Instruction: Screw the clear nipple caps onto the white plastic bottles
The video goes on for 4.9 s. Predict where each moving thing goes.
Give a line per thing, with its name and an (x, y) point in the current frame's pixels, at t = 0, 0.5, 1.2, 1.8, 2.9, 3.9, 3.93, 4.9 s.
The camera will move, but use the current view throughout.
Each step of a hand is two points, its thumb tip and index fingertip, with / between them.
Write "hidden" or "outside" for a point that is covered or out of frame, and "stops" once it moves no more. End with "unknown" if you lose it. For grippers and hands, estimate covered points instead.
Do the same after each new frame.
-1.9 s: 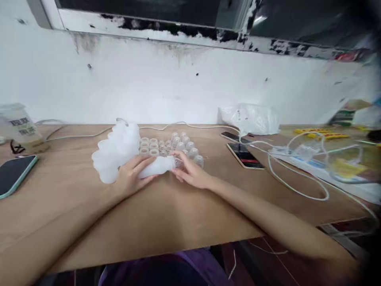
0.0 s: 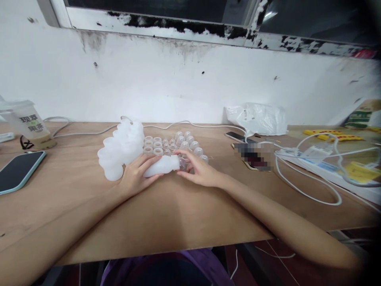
clear screw collar with nipple: (177, 162) (178, 164) (179, 164) (175, 159) (170, 151) (174, 158) (174, 159) (178, 164)
clear dome cap: hidden hidden hidden (194, 167) (183, 152) (184, 156) (183, 157) (184, 162)
left hand: (160, 174)/(161, 157) (159, 175)/(164, 159) (163, 176)/(165, 159) (160, 173)/(159, 156) (158, 170)/(153, 153) (160, 174)/(159, 156) (160, 174)/(159, 157) (161, 181)/(163, 162)
right hand: (179, 174)/(172, 154) (176, 169)/(179, 163) (177, 173)/(177, 160) (192, 165)/(194, 160) (190, 150)/(184, 148) (185, 160)/(181, 150) (185, 160)/(181, 150) (183, 169)/(175, 157)

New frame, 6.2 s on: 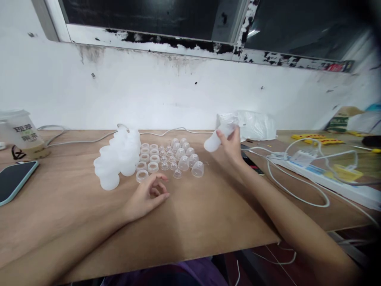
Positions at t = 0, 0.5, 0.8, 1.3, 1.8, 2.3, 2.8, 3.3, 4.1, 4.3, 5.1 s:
white plastic bottle: (217, 139) (205, 140) stops
clear screw collar with nipple: (228, 129) (209, 132) stops
clear dome cap: (232, 125) (210, 128) stops
clear screw ring: (142, 176) (142, 176) (142, 176) (142, 176) (142, 176) (142, 176) (142, 176) (142, 176) (153, 180) (157, 179) (158, 170)
clear silicone nipple: (177, 174) (177, 174) (177, 174) (177, 174) (177, 174) (177, 174) (177, 174) (176, 176) (174, 178) (173, 178) (170, 164)
left hand: (169, 194)/(168, 181) (163, 196)/(167, 197) (164, 196)/(167, 197) (167, 203)/(170, 182) (165, 205)/(168, 180) (165, 204)/(169, 180) (165, 204)/(168, 180) (159, 187)/(159, 188) (154, 183)/(155, 172) (157, 184)/(160, 172) (160, 177)/(162, 161)
right hand: (218, 132)/(225, 124) (201, 147)/(204, 143) (198, 147)/(202, 140) (194, 172)/(195, 150) (169, 207)/(161, 181) (171, 204)/(161, 180) unknown

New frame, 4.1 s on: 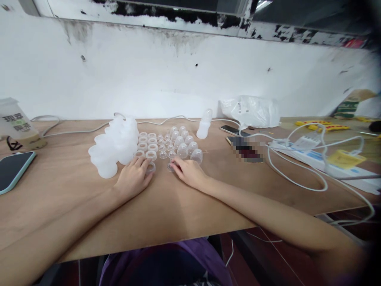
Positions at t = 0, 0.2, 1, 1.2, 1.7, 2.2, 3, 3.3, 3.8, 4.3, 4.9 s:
clear screw ring: (150, 168) (154, 167) (154, 158) (156, 158) (157, 160) (158, 161) (160, 163) (159, 162) (160, 167) stops
clear silicone nipple: (171, 166) (170, 166) (167, 152) (162, 152) (159, 159) (160, 158) (160, 160) (159, 160) (160, 163) stops
left hand: (152, 171)/(152, 160) (155, 172)/(158, 160) (157, 165)/(159, 150) (157, 165)/(159, 152) (160, 166)/(156, 156) (158, 166)/(159, 158) (156, 166)/(156, 162) (156, 164)/(157, 161) (156, 167)/(156, 166) stops
right hand: (173, 165)/(171, 163) (171, 170)/(171, 164) (168, 154)/(166, 147) (168, 155)/(160, 151) (161, 163)/(158, 165) (160, 164)/(158, 151) (164, 164)/(159, 157) (162, 162)/(157, 157) (162, 164)/(158, 164) (165, 165)/(158, 161) (164, 169)/(156, 162)

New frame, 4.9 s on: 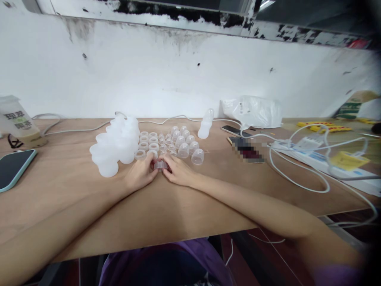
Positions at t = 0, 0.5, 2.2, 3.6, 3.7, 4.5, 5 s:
clear screw ring: (160, 165) (160, 165) (168, 160) (171, 152) (170, 151) (172, 157) (172, 156)
clear silicone nipple: (160, 163) (160, 162) (168, 158) (172, 153) (171, 153) (178, 156) (178, 154)
white plastic bottle: (106, 162) (106, 162) hidden (150, 152) (151, 152) (153, 161) (153, 160)
right hand: (165, 168)/(157, 161) (165, 167)/(158, 161) (167, 159)/(163, 156) (175, 149)/(175, 149) (175, 150)/(176, 149) (173, 163)/(169, 153) (173, 163)/(171, 151)

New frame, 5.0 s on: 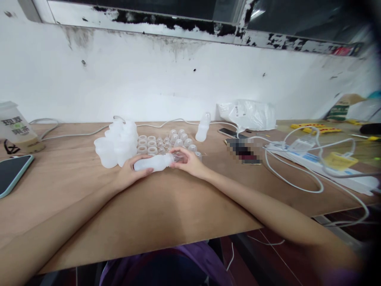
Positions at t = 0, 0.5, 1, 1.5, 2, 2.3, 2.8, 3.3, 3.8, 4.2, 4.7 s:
right hand: (171, 166)/(169, 154) (172, 166)/(168, 155) (171, 166)/(168, 153) (173, 159)/(167, 152) (174, 162)/(165, 150) (173, 167)/(166, 154) (171, 166)/(168, 154) (169, 167)/(167, 156) (168, 165)/(166, 159) (170, 162)/(170, 167) (168, 170)/(168, 160)

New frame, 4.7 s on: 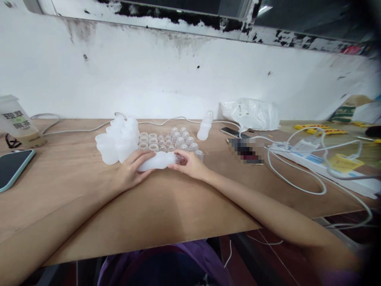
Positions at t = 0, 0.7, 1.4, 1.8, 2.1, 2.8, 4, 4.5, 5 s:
clear screw ring: (173, 160) (171, 163) (160, 145) (159, 145) (159, 147) (163, 150) (166, 155) (170, 157) (170, 158)
clear silicone nipple: (179, 160) (177, 164) (164, 141) (163, 141) (163, 143) (168, 147) (172, 152) (175, 156) (175, 156)
white plastic bottle: (155, 161) (156, 166) (150, 155) (149, 155) (149, 156) (151, 159) (153, 162) (156, 166) (157, 166)
clear dome cap: (199, 156) (199, 156) (195, 163) (169, 161) (174, 148) (173, 148) (176, 153) stops
left hand: (153, 169)/(156, 154) (155, 174)/(159, 157) (154, 163)/(147, 149) (153, 164)/(147, 149) (153, 164)/(147, 150) (154, 166)/(150, 152) (154, 170)/(152, 154) (157, 174)/(155, 157) (161, 175)/(159, 160)
right hand: (169, 168)/(169, 158) (168, 173)/(166, 161) (192, 163)/(196, 158) (170, 161)/(167, 157) (179, 148)/(177, 145) (178, 151)/(177, 144) (174, 158)/(172, 148) (172, 163)/(170, 152) (170, 164)/(170, 153)

